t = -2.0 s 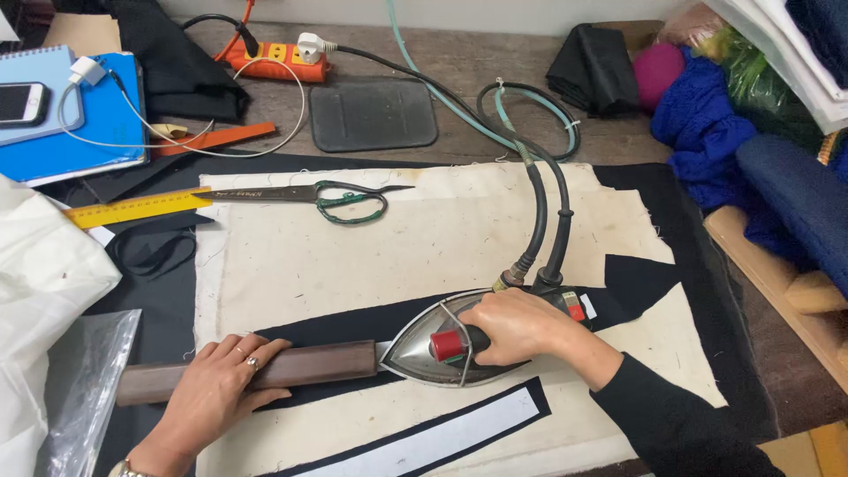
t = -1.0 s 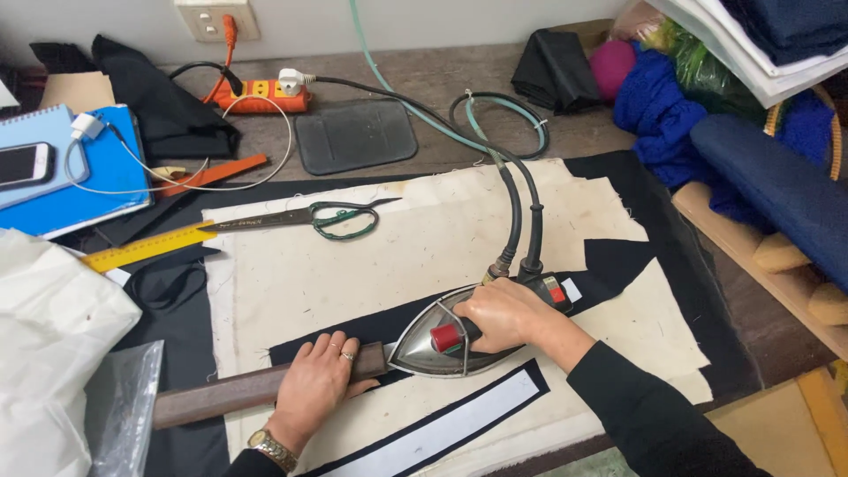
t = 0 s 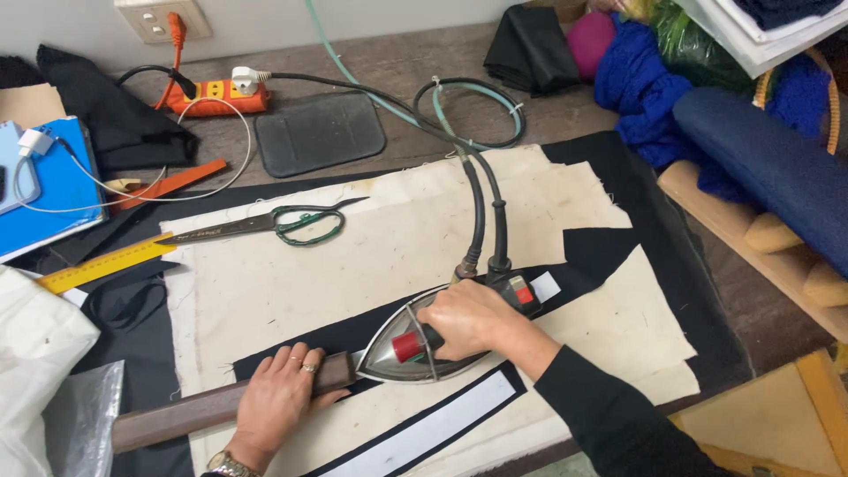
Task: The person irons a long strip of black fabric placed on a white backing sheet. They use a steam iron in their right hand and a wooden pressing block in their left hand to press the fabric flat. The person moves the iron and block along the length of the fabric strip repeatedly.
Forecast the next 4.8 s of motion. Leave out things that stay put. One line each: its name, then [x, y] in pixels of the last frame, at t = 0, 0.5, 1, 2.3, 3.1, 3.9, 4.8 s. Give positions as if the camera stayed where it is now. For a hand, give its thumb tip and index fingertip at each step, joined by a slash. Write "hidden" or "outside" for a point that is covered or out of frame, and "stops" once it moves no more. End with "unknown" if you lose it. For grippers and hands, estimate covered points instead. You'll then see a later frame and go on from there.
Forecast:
right hand: [436, 345]/[440, 332] [535, 274]/[527, 265] [577, 300]/[567, 268] [434, 383]/[444, 327] [428, 379]/[449, 327] stops

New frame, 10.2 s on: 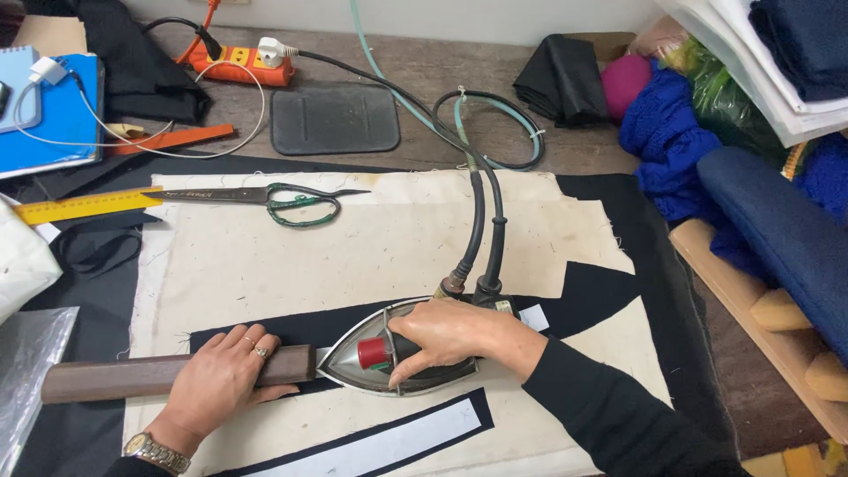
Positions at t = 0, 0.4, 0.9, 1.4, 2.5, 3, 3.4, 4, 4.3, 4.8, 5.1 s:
steam iron with red knob: [412, 346] [412, 346] [459, 338] [478, 334] stops
long wooden pressing block: [180, 374] [180, 374] [180, 375] [180, 372] [256, 372] [255, 371] [255, 372] [254, 372] [249, 373] [203, 389] [197, 381]
left hand: [297, 388]/[269, 350] [297, 388]/[270, 348] [297, 387]/[271, 349] [290, 390]/[273, 347] [332, 386]/[309, 345] [335, 385]/[311, 345] [339, 385]/[314, 346] [325, 386]/[305, 343] [303, 388]/[287, 344] [261, 409]/[240, 363] [251, 394]/[255, 334]
right hand: [393, 388]/[422, 341] [395, 387]/[426, 342] [443, 379]/[465, 336] [472, 373]/[490, 330] [482, 348]/[493, 333] stops

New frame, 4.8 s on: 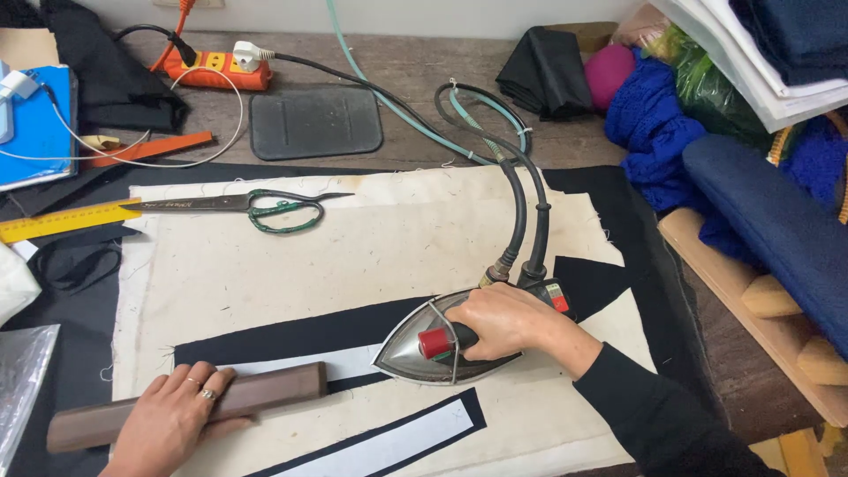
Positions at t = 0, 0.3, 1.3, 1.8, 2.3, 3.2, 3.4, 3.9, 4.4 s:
long wooden pressing block: [188, 404] [182, 396] [239, 380] stops
left hand: [250, 421]/[227, 376] [239, 406]/[240, 345] [303, 393]/[293, 345] [321, 389]/[303, 347] [347, 386]/[326, 340] [350, 389]/[325, 341] [350, 388]/[325, 342] [353, 389]/[326, 341] [320, 395]/[299, 341]

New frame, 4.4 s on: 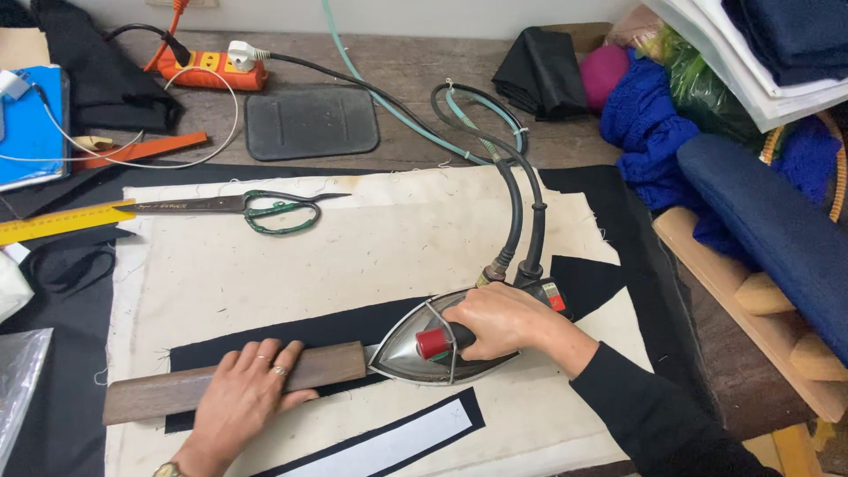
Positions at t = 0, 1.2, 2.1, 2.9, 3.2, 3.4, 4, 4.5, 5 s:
long wooden pressing block: [235, 382] [174, 381] [225, 391] [238, 391] stops
left hand: [317, 395]/[296, 341] [176, 380]/[181, 348] [287, 404]/[270, 356] [355, 392]/[324, 355] [358, 391]/[326, 356] [363, 390]/[331, 354] [372, 389]/[339, 354] [371, 388]/[340, 353] [369, 387]/[343, 340]

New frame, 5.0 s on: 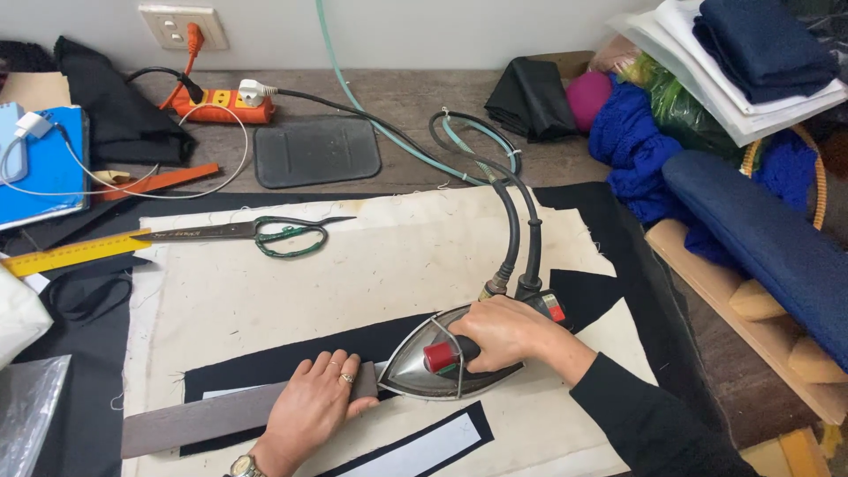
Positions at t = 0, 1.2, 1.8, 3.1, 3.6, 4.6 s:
long wooden pressing block: [250, 408] [250, 410] [250, 410] [246, 388] [253, 373] [244, 408]
left hand: [378, 403]/[352, 357] [380, 403]/[353, 359] [379, 405]/[354, 357] [260, 394]/[256, 354] [309, 389]/[283, 347] [338, 414]/[312, 368]

